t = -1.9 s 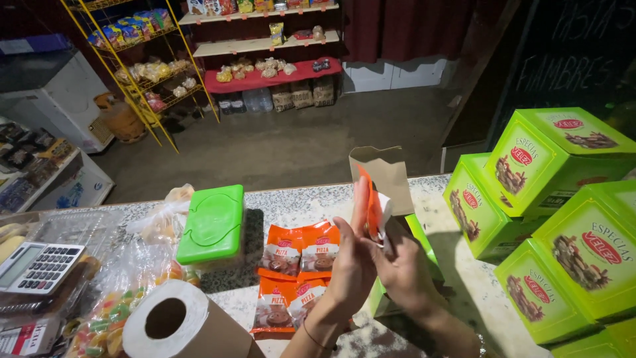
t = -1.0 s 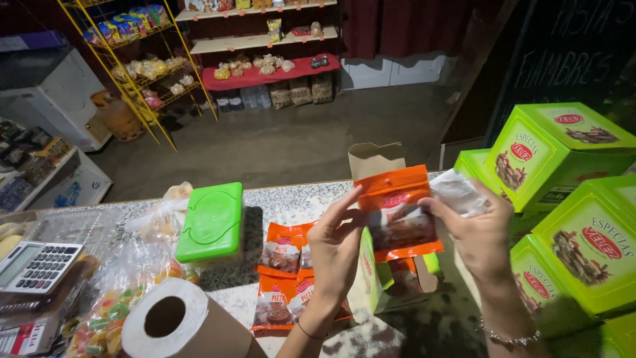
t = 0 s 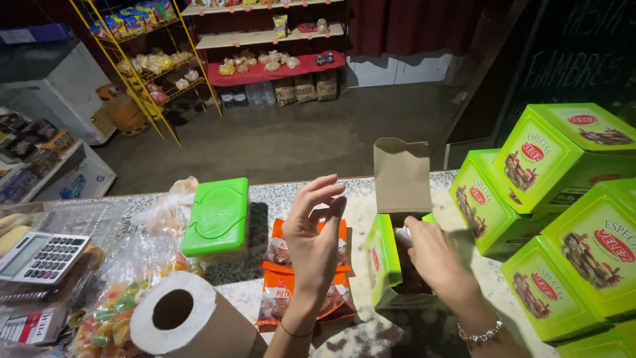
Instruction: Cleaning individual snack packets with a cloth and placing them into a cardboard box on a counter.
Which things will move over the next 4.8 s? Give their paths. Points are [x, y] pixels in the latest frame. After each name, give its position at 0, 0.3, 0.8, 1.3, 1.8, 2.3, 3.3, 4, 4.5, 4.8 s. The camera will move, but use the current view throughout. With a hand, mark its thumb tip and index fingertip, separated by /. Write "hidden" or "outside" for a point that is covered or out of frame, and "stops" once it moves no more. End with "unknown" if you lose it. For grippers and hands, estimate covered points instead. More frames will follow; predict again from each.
white wiping cloth: [402, 236] [410, 231] [456, 203] [455, 194] [432, 198] [384, 219] [402, 204] [378, 213] [379, 221] [402, 200]
orange pizza seasoning packet: [338, 244] [338, 244] [328, 241] [334, 221] [345, 202] [329, 196] [342, 203] [358, 195] [357, 195] [367, 217]
left hand: [343, 199]/[345, 184] [341, 201]/[348, 190] [332, 244]/[299, 230] [333, 230]/[332, 231] [336, 199]/[331, 205] [305, 190]/[353, 181] [302, 193]/[362, 180] [323, 197]/[387, 197] [315, 194]/[344, 163] [337, 200]/[387, 184]
right hand: [414, 255]/[409, 240] [422, 242]/[408, 229] [469, 216]/[454, 191] [452, 200]/[458, 182] [452, 212]/[431, 184] [382, 243]/[364, 215] [411, 265]/[392, 201] [388, 257]/[349, 210] [382, 263]/[347, 216] [397, 235]/[374, 194]

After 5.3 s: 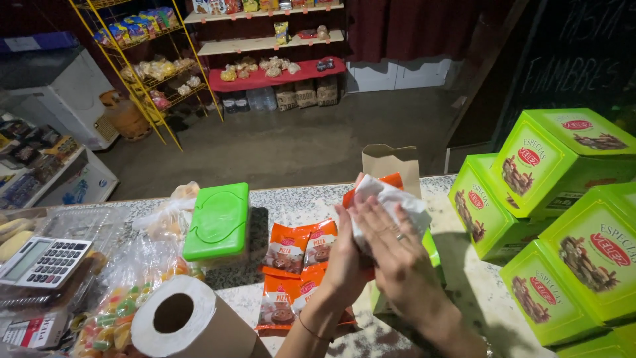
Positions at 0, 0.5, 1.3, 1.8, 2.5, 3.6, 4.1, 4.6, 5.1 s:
white wiping cloth: [390, 209] [392, 199] [401, 198] [393, 210] [357, 246] [371, 236] [423, 212] [434, 203] [376, 230]
orange pizza seasoning packet: [366, 214] [367, 234] [366, 226] [346, 214] [317, 199] [356, 206] [375, 206] [348, 201] [329, 192]
left hand: [341, 203]/[391, 199] [358, 208]/[399, 233] [350, 208]/[367, 178] [317, 199]/[336, 170] [278, 193]/[298, 162] [306, 215]/[343, 172] [378, 208]/[372, 186] [336, 192]/[352, 193] [313, 193]/[329, 201]
right hand: [385, 251]/[360, 210] [400, 243]/[365, 199] [397, 229]/[380, 193] [394, 250]/[361, 203] [374, 283]/[321, 254] [349, 254]/[363, 206] [396, 219]/[408, 205] [434, 189]/[443, 187] [369, 269]/[351, 247]

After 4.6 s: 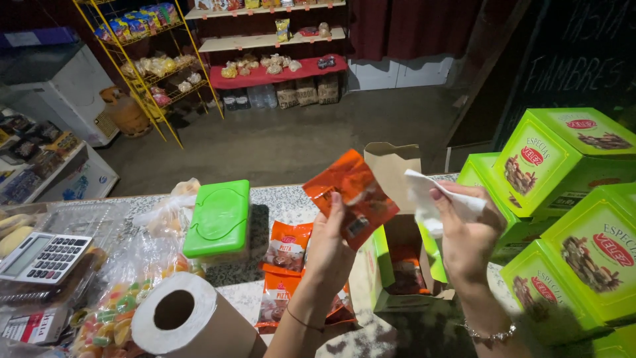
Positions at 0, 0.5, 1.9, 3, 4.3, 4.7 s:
white wiping cloth: [437, 201] [378, 229] [418, 207] [378, 224] [384, 198] [386, 201]
orange pizza seasoning packet: [351, 199] [331, 190] [347, 199] [347, 189] hidden [353, 209]
left hand: [338, 190]/[354, 191] [315, 190]/[331, 199] [315, 193]/[356, 175] [322, 198]/[373, 201] [364, 212]/[384, 184] [360, 208]/[381, 226]
right hand: [437, 188]/[446, 185] [371, 268]/[353, 246] [414, 252]/[405, 203] [388, 254]/[352, 219] [378, 236]/[367, 201] [386, 244]/[366, 204]

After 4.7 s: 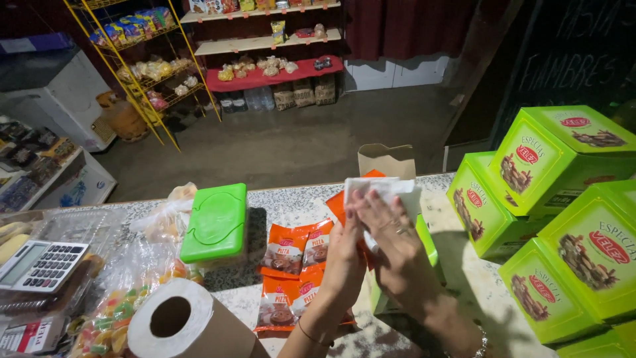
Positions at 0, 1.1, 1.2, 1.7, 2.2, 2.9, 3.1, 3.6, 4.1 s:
white wiping cloth: [383, 202] [386, 192] [384, 192] [392, 201] [364, 228] [361, 217] [367, 214] [372, 211] [433, 211]
orange pizza seasoning packet: [350, 211] [365, 220] [364, 218] [361, 214] [343, 198] [328, 197] [327, 200] [344, 207] [377, 195]
left hand: [356, 209]/[378, 227] [358, 208]/[378, 228] [352, 208]/[361, 240] [335, 204]/[368, 192] [321, 200]/[361, 209] [304, 200]/[357, 194] [304, 199]/[349, 183] [307, 206]/[359, 179] [366, 213]/[353, 182]
right hand: [384, 245]/[362, 205] [380, 224]/[379, 185] [380, 223]/[381, 184] [405, 223]/[396, 189] [356, 266]/[336, 227] [347, 256]/[341, 214] [355, 251]/[348, 212] [344, 258]/[362, 200] [394, 209]/[408, 222]

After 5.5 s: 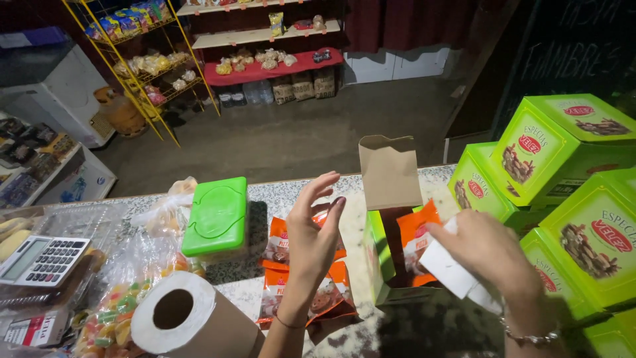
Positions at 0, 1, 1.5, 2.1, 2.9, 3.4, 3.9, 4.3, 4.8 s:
white wiping cloth: [452, 266] [418, 262] [443, 192] [434, 189] [388, 205] [363, 235] [373, 227] [389, 214] [441, 186]
orange pizza seasoning packet: [421, 242] [401, 266] stops
orange pizza seasoning packet: [278, 243] [278, 243] [289, 233] [320, 198] [334, 210] hidden [273, 197] hidden hidden
left hand: [341, 199]/[339, 178] [306, 213]/[307, 197] [284, 241]/[268, 224] [307, 208]/[301, 198] [340, 193]/[366, 195] [299, 187]/[344, 177] [301, 188]/[342, 174] [298, 187]/[340, 175] [296, 185]/[354, 170]
right hand: [427, 229]/[450, 261] [395, 249]/[406, 222] [441, 204]/[449, 181] [435, 199]/[425, 182] [404, 222]/[378, 184] [378, 300]/[337, 246] [388, 305]/[342, 240] [406, 279]/[363, 222] [443, 196]/[433, 176]

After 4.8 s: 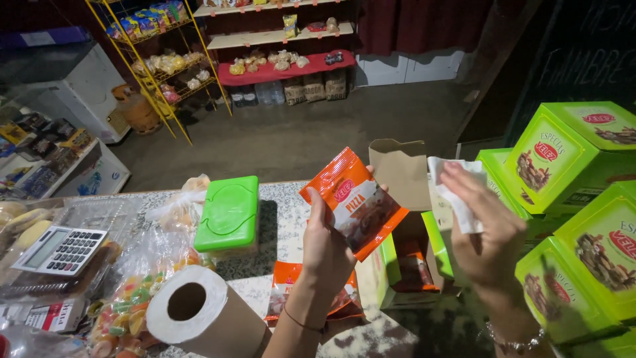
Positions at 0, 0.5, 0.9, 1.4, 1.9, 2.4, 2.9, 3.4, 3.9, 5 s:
white wiping cloth: [455, 191] [382, 212] [374, 219] [387, 212] [398, 199] [406, 193] [400, 207] [368, 222] [397, 204] [427, 224]
orange pizza seasoning packet: [354, 203] [337, 196] [355, 192] [361, 197] [368, 225] [375, 223] [357, 199] [336, 190] [339, 198] [387, 187]
left hand: [311, 185]/[368, 172] [303, 187]/[371, 170] [307, 193]/[384, 193] [322, 192]/[363, 165] [351, 194]/[397, 185] [357, 195]/[404, 213] [329, 188]/[355, 163] [296, 183]/[326, 152] [298, 184]/[327, 153] [393, 209]/[370, 170]
right hand: [457, 200]/[447, 181] [386, 241]/[362, 211] [360, 264]/[347, 216] [362, 253]/[363, 210] [376, 234]/[371, 191] [386, 225]/[384, 185] [371, 240]/[370, 202] [352, 272]/[339, 235] [379, 243]/[374, 205] [403, 204]/[418, 187]

